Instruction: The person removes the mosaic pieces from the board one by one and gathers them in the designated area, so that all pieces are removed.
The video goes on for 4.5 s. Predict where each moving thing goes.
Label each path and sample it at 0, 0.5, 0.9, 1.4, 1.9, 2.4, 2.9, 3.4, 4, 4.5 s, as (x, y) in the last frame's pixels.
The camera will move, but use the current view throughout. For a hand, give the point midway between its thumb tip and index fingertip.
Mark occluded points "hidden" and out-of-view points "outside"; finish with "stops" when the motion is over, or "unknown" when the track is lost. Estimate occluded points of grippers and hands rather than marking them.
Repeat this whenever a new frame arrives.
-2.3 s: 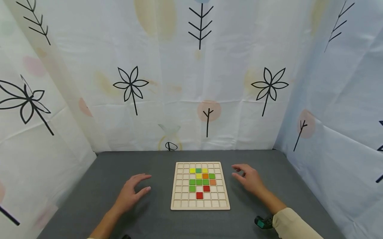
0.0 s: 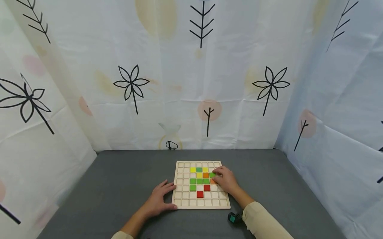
light green square tile: (212, 175) (212, 175) (212, 175) (212, 175) (213, 175) (213, 172) (219, 167) (225, 167) (231, 170) (231, 169)
right hand: (212, 176) (212, 177) (212, 176) (211, 176) (210, 176) (212, 173) (218, 167) (225, 169) (231, 170) (231, 170)

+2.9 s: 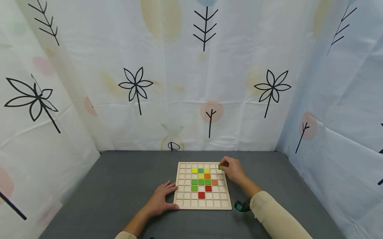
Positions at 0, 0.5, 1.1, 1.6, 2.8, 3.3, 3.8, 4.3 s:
light green square tile: (221, 167) (226, 168) (232, 171) stops
right hand: (220, 168) (226, 170) (232, 171) (233, 172) (231, 168) (227, 172) (220, 179) (215, 182)

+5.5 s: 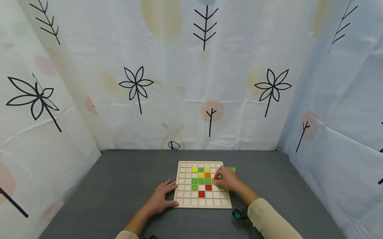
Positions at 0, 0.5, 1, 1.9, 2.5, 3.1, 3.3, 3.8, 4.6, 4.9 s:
light orange square tile: (214, 181) (214, 181) (215, 181) (218, 177) (227, 171) (237, 169) (239, 170) stops
right hand: (215, 183) (214, 183) (214, 183) (217, 179) (227, 171) (237, 170) (239, 171) (241, 173) (241, 170) (238, 168)

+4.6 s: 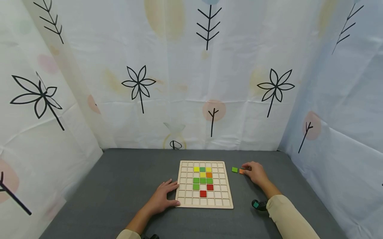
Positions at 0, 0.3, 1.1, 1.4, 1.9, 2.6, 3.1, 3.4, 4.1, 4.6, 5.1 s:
right hand: (243, 171) (240, 169) (224, 166) (218, 167) (211, 170) (209, 170) (209, 170) (209, 170) (208, 169) (208, 168) (214, 168)

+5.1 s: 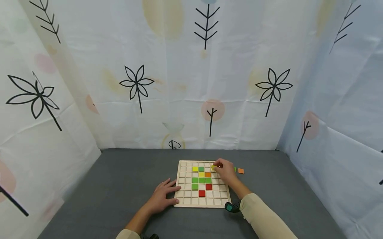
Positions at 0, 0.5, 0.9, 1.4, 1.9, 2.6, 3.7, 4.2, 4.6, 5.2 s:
yellow square tile: (214, 168) (223, 169) (230, 171) (236, 174) (237, 175) (233, 176) stops
right hand: (213, 168) (222, 169) (230, 171) (237, 173) (238, 175) (234, 176) (231, 173) (225, 171) (219, 172) (210, 174)

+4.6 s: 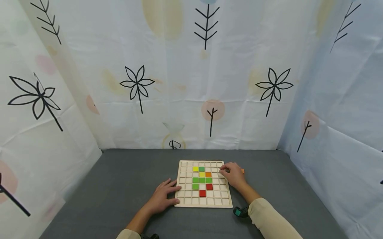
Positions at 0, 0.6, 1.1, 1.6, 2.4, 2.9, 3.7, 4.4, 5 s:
dark orange square tile: (208, 175) (208, 175) (208, 175) (208, 175) (208, 174) (210, 175) (222, 174) (236, 176) (242, 178)
right hand: (219, 171) (210, 174) (208, 175) (209, 175) (209, 176) (210, 176) (223, 176) (237, 177) (244, 179)

